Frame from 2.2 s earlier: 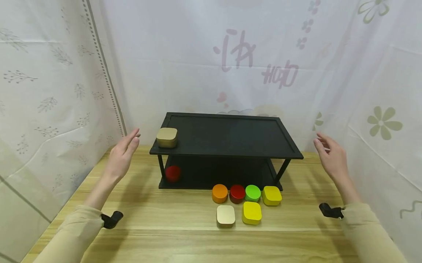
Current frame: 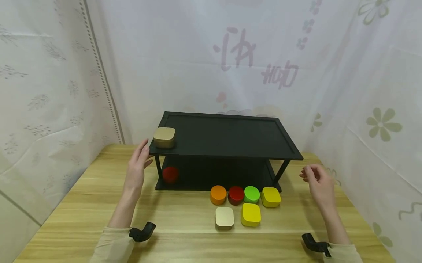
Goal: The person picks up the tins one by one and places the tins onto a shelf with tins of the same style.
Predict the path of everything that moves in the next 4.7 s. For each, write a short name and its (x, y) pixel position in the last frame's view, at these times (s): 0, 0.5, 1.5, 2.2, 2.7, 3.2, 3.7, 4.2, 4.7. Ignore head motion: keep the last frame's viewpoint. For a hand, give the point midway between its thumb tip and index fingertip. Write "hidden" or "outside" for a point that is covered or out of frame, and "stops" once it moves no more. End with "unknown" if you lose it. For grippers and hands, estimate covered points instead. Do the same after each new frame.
right hand: (301, 169) (291, 177) (274, 187) (269, 194) (268, 196) (267, 197) (268, 197) (270, 193) (268, 192)

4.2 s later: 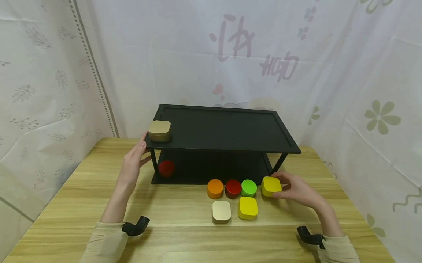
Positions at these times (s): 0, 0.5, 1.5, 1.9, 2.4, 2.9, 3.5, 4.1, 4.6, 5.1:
yellow square tin: (271, 186) (269, 185) (250, 174) (239, 166) (229, 152) (217, 138) (207, 132) (200, 132) stops
right hand: (267, 187) (265, 186) (247, 175) (236, 166) (226, 153) (214, 138) (203, 130) (196, 129) stops

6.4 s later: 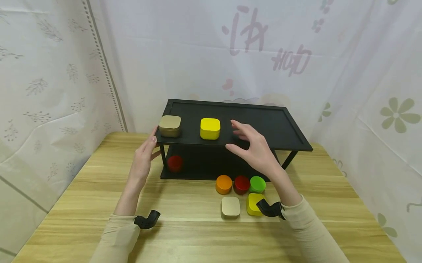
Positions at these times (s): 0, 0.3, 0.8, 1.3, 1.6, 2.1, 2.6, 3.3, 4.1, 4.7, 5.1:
right hand: (224, 134) (231, 138) (243, 145) (251, 152) (250, 159) (241, 171) (232, 182) (223, 198) (223, 208) stops

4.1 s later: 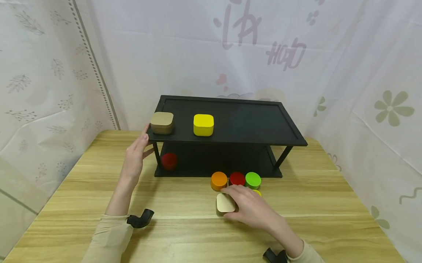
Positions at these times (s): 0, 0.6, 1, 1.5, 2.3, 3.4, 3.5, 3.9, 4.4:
gold square tin: (226, 204) (226, 204) (226, 201) (228, 195) (238, 172) (244, 140) (245, 137) (245, 130) (244, 127)
right hand: (217, 205) (218, 206) (218, 203) (219, 198) (229, 172) (237, 139) (237, 137) (237, 130) (237, 126)

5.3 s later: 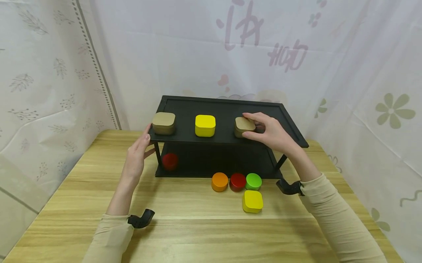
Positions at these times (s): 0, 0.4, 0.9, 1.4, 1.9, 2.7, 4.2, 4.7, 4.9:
right hand: (239, 125) (240, 125) (240, 124) (243, 124) (249, 129) (256, 137) (259, 167) (253, 176) (251, 180)

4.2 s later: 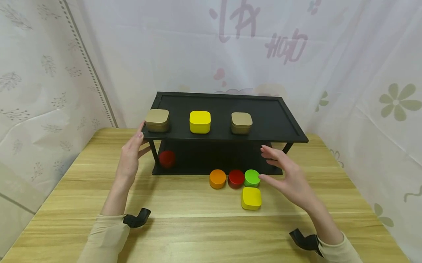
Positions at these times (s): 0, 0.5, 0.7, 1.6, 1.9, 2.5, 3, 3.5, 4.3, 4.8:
yellow square tin: (251, 198) (251, 198) (251, 198) (251, 198) (251, 198) (251, 198) (252, 198) (252, 198) (253, 194) (259, 188)
right hand: (256, 164) (250, 173) (248, 177) (244, 187) (244, 191) (244, 199) (244, 200) (243, 200) (246, 196) (251, 190)

